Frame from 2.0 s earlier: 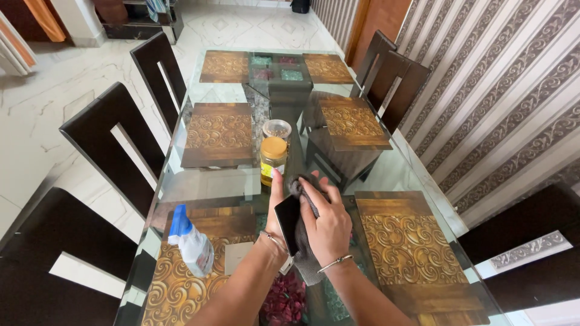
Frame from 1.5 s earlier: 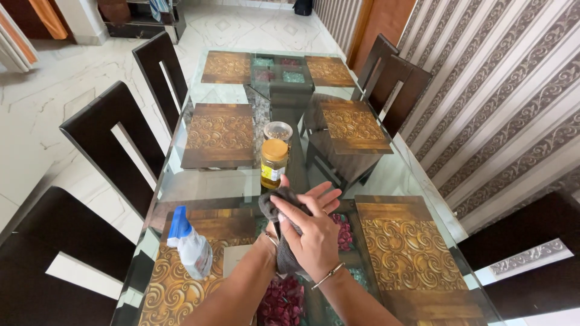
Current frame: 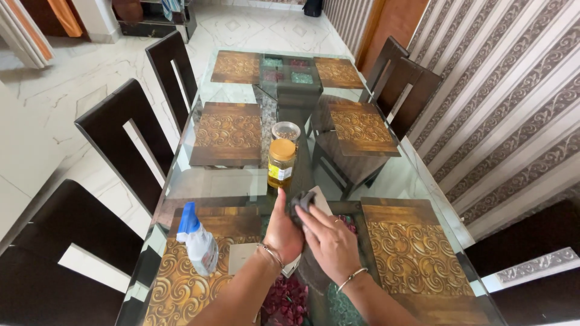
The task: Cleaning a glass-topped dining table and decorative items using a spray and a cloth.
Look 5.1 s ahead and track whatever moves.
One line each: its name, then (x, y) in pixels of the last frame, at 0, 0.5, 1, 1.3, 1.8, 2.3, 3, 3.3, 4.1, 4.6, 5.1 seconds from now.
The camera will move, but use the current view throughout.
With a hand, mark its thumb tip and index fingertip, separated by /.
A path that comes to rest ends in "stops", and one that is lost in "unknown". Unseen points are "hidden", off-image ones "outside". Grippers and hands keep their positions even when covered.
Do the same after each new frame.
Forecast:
dark grey cloth: (306, 226) (305, 225) (301, 252) (308, 231) (307, 238) (315, 289) (320, 292) (325, 287) (336, 294) (333, 294) (311, 258)
square metal coaster: (318, 203) (294, 214) (300, 191) (293, 190) (288, 189) (246, 226) (242, 231) stops
square metal coaster: hidden hidden hidden (284, 253) (284, 253) (284, 253) (284, 253) (284, 253) (292, 252) (290, 254) (298, 216)
left hand: (279, 189)/(317, 195) (279, 184)/(320, 188) (272, 181)/(304, 185) (270, 177)/(304, 177) (268, 173)/(295, 172) (225, 211)/(244, 215) (230, 223)/(236, 230) (292, 263)/(273, 232) (291, 270)/(279, 230) (294, 256)/(277, 218) (285, 196)/(308, 184)
right hand: (306, 225)/(300, 205) (307, 212)/(300, 190) (300, 227)/(293, 207) (308, 218)/(302, 198) (306, 222)/(304, 200) (306, 260)/(299, 247) (312, 257)/(308, 246) (319, 252)/(315, 240) (330, 260)/(327, 248) (327, 259)/(323, 246) (310, 234)/(307, 214)

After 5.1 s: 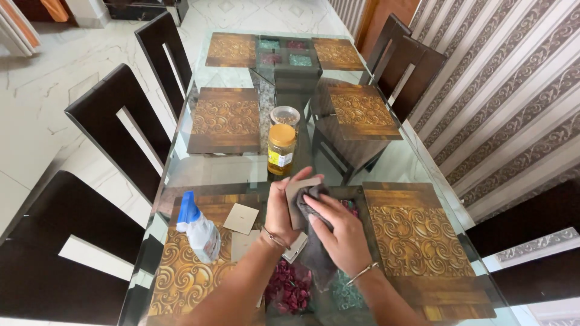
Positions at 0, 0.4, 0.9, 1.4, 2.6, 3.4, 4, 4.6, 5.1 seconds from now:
dark grey cloth: (314, 240) (320, 230) (326, 215) (316, 209) (330, 225) (344, 227) (336, 218) (370, 229) (338, 236)
square metal coaster: (300, 197) (304, 205) (311, 201) (331, 191) (334, 190) (333, 195) (352, 197) (345, 206) (326, 201)
left hand: (286, 179)/(309, 166) (290, 175)/(326, 175) (297, 180)/(326, 176) (303, 175)/(334, 173) (315, 168)/(343, 170) (318, 173)/(345, 175) (326, 176)/(355, 189) (331, 177)/(345, 190) (313, 173)/(344, 182)
right hand: (313, 216)/(309, 196) (319, 201)/(316, 181) (327, 192)/(326, 170) (314, 212)/(310, 190) (330, 227)/(327, 204) (345, 215)/(346, 194) (335, 211)/(331, 187) (376, 208)/(371, 193) (343, 204)/(343, 183)

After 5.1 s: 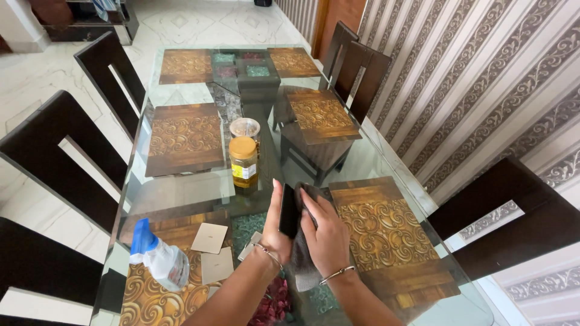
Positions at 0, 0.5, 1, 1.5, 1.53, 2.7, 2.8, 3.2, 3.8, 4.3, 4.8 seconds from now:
dark grey cloth: (304, 245) (290, 275) (296, 273) (281, 275) (282, 274) (325, 286) (325, 286) (324, 282) (281, 238) (288, 226) (274, 225)
square metal coaster: (288, 211) (273, 204) (235, 281) outside outside (176, 321) stops
square metal coaster: hidden hidden (261, 257) (261, 257) (261, 257) (273, 251) (273, 251) (267, 248) (272, 222) (279, 230) hidden
left hand: (274, 184)/(306, 189) (259, 178)/(286, 183) (231, 262)/(234, 263) (189, 316)/(189, 312) (191, 316)/(190, 311) (272, 271)/(263, 225) (271, 268)/(263, 224) (272, 253)/(264, 215) (250, 196)/(275, 191) (250, 187)/(301, 187) (257, 184)/(291, 188)
right hand: (306, 212)/(304, 190) (290, 239)/(287, 223) (287, 240)/(282, 234) (272, 246)/(269, 236) (275, 243)/(273, 234) (321, 265)/(323, 249) (321, 267)/(322, 251) (321, 260)/(323, 244) (284, 227)/(284, 206) (287, 198)/(285, 183) (278, 198)/(274, 184)

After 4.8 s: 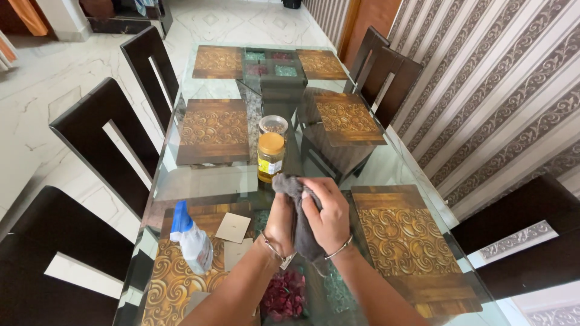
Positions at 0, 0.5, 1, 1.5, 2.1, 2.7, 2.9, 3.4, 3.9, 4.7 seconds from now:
dark grey cloth: (300, 220) (300, 226) (292, 225) (298, 216) (309, 221) (325, 223) (302, 224) (289, 218) (295, 232) (263, 248)
square metal coaster: hidden hidden hidden hidden hidden (294, 203) (290, 209) (277, 214) (268, 261) (173, 308)
left hand: (285, 181)/(317, 188) (275, 182)/(313, 192) (280, 188)/(317, 187) (272, 179)/(310, 183) (301, 181)/(330, 195) (288, 184)/(296, 183) (280, 177)/(312, 183) (287, 191)/(317, 186) (265, 229)/(289, 241) (154, 298)/(156, 299)
right hand: (306, 195)/(303, 181) (296, 198)/(297, 181) (286, 196)/(287, 180) (300, 193)/(303, 176) (309, 186)/(313, 172) (339, 197)/(340, 184) (309, 203)/(313, 186) (290, 207)/(284, 188) (294, 209)/(292, 196) (263, 222)/(265, 210)

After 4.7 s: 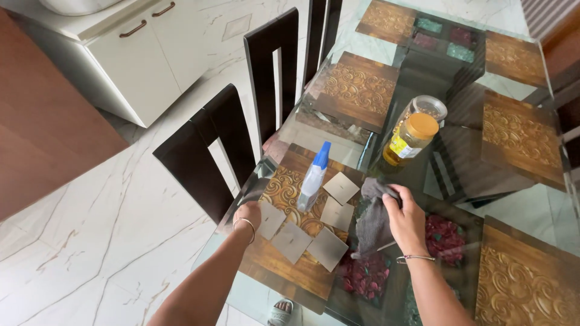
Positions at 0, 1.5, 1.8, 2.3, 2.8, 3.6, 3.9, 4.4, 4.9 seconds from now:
dark grey cloth: (372, 217) (482, 274) (471, 282) (483, 284) (495, 263) (493, 188) (494, 181) (481, 194) (510, 194)
square metal coaster: (267, 219) (279, 212) stops
square metal coaster: hidden (385, 235) (374, 235) (369, 242) (424, 209) (471, 183) (470, 178) (481, 191) (494, 205)
left hand: (255, 203)/(256, 205) (372, 245)/(392, 205) (390, 214)/(385, 200) (382, 230)/(380, 226) (420, 183)/(420, 185) (476, 154)/(515, 171) (475, 149)/(513, 160) (482, 144)/(513, 142) (500, 166)/(554, 178)
right hand: (385, 195)/(390, 185) (529, 263)/(526, 257) (526, 267)/(519, 260) (532, 273)/(530, 266) (560, 250)/(540, 231) (507, 172)/(545, 142) (507, 179)/(543, 149) (489, 160)/(527, 121) (579, 145)/(560, 143)

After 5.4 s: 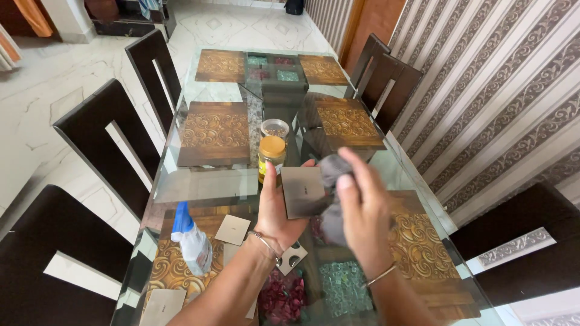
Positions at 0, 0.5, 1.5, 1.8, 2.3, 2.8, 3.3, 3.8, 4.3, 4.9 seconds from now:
dark grey cloth: (333, 199) (307, 190) (300, 200) (321, 243) (298, 208) (330, 212) (295, 225) (285, 210) (285, 231) (352, 236)
square metal coaster: (304, 191) (295, 189) (307, 180) (293, 184) (325, 180) (311, 207) (264, 237) (220, 265) (199, 315) (198, 325)
left hand: (267, 164)/(314, 161) (275, 164)/(312, 157) (279, 157)/(315, 156) (262, 152)/(304, 153) (311, 185)/(342, 185) (290, 180)/(333, 183) (277, 178)/(314, 193) (210, 232)/(242, 243) outside/(183, 304) (284, 267)/(271, 249)
right hand: (343, 177)/(344, 151) (316, 174)/(317, 156) (301, 210)/(295, 191) (332, 215)/(321, 203) (302, 208)/(301, 189) (343, 158)/(342, 150) (300, 199)/(297, 190) (287, 181)/(287, 175) (288, 196)/(289, 190) (376, 209)/(373, 200)

